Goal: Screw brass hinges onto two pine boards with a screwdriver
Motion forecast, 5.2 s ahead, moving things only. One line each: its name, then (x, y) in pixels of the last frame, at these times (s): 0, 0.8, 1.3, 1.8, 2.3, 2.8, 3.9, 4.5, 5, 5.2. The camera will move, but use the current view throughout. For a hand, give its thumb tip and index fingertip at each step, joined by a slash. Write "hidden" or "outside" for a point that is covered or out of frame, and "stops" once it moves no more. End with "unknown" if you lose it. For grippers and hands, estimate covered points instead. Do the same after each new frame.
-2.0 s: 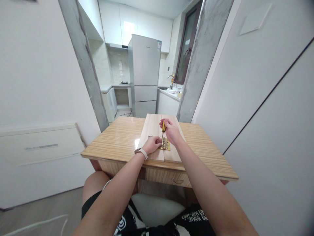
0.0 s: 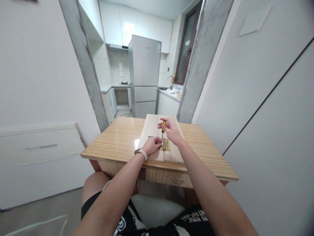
left hand: (161, 145)/(162, 144) (150, 142)/(152, 135) stops

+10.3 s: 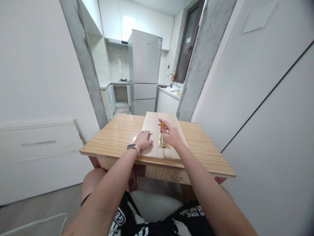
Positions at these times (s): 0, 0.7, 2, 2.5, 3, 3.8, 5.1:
right hand: (161, 128)/(158, 119) (161, 127)/(157, 119) (161, 127)/(157, 121) (161, 127)/(157, 120) (159, 127)/(160, 122) (161, 127)/(158, 121) (160, 126)/(162, 124)

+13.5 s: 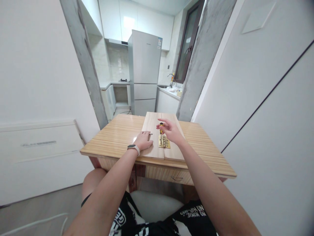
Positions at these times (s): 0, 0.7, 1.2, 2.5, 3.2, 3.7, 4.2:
right hand: (159, 126)/(158, 122) (162, 126)/(160, 124) (158, 127)/(157, 124) (161, 127)/(160, 124) (162, 128)/(159, 124) (162, 128)/(160, 124) (167, 125)/(165, 119)

